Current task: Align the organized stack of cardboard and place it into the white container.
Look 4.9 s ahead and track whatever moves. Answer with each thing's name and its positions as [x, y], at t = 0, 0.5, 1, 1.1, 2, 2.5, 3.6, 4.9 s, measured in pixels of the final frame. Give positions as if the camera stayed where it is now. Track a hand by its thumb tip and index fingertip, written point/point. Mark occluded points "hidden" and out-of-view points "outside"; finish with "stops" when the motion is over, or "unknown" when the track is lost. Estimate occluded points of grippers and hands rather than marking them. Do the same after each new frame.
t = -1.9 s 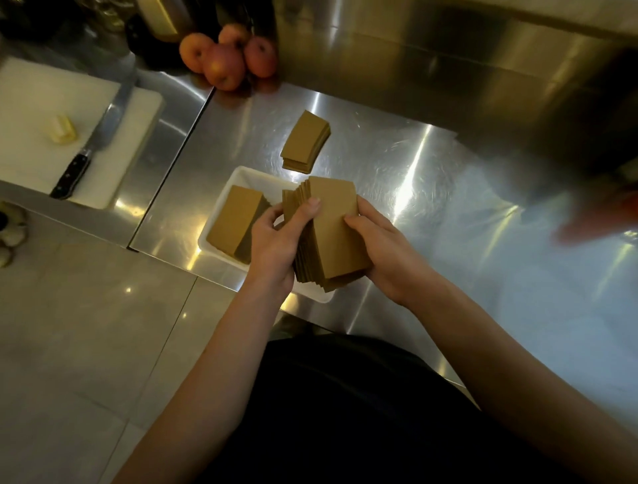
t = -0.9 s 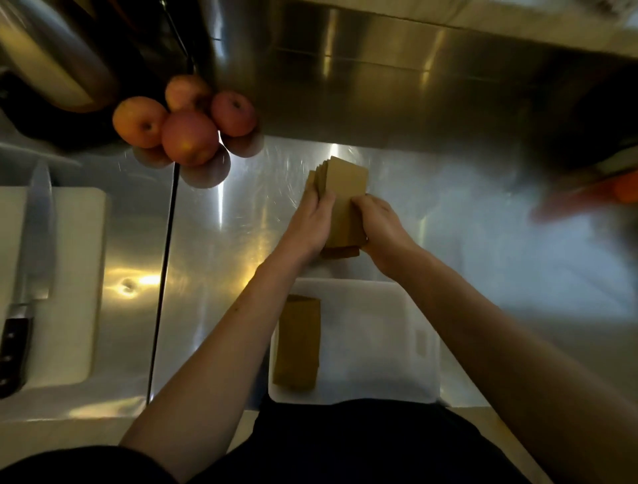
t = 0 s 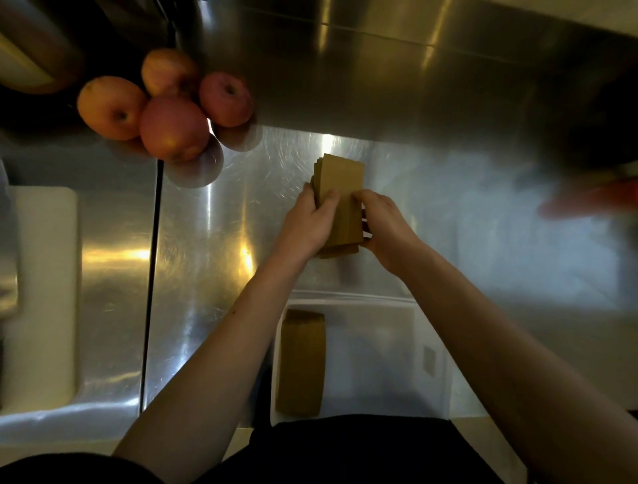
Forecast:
thick stack of brown cardboard pieces: [339, 203] [340, 206] [385, 227] [423, 246] [562, 317] [564, 312] [548, 305] [549, 306]
left hand: [334, 187]/[326, 184] [341, 198]/[310, 194] [396, 229]/[360, 216] [436, 255]/[396, 233] [559, 349]/[544, 292] [561, 342]/[542, 281] [545, 331]/[532, 281] [540, 330]/[532, 281]
right hand: [356, 192]/[354, 196] [356, 198]/[352, 200] [404, 221]/[396, 207] [438, 245]/[427, 218] [570, 347]/[575, 289] [554, 345]/[579, 277] [542, 334]/[552, 276] [544, 333]/[550, 281]

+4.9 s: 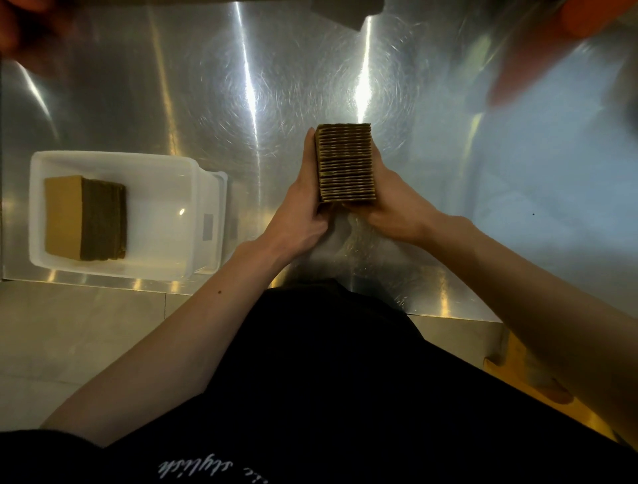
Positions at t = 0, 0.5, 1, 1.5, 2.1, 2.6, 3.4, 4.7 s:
thick stack of brown cardboard pieces: [345, 165] [342, 165] [342, 166] [342, 161] [343, 173] [287, 166] [118, 209] [185, 218]
left hand: [341, 198]/[310, 130] [339, 197]/[307, 131] [335, 198]/[317, 141] [338, 198]/[321, 136] [334, 205]/[320, 152] [264, 187]/[278, 168] [101, 218]/[133, 199] [171, 217]/[187, 212]
right hand: [336, 197]/[350, 134] [335, 196]/[350, 134] [333, 197]/[344, 139] [337, 193]/[350, 130] [347, 197]/[352, 157] [289, 184]/[304, 169] [78, 228]/[136, 206] [166, 187]/[180, 194]

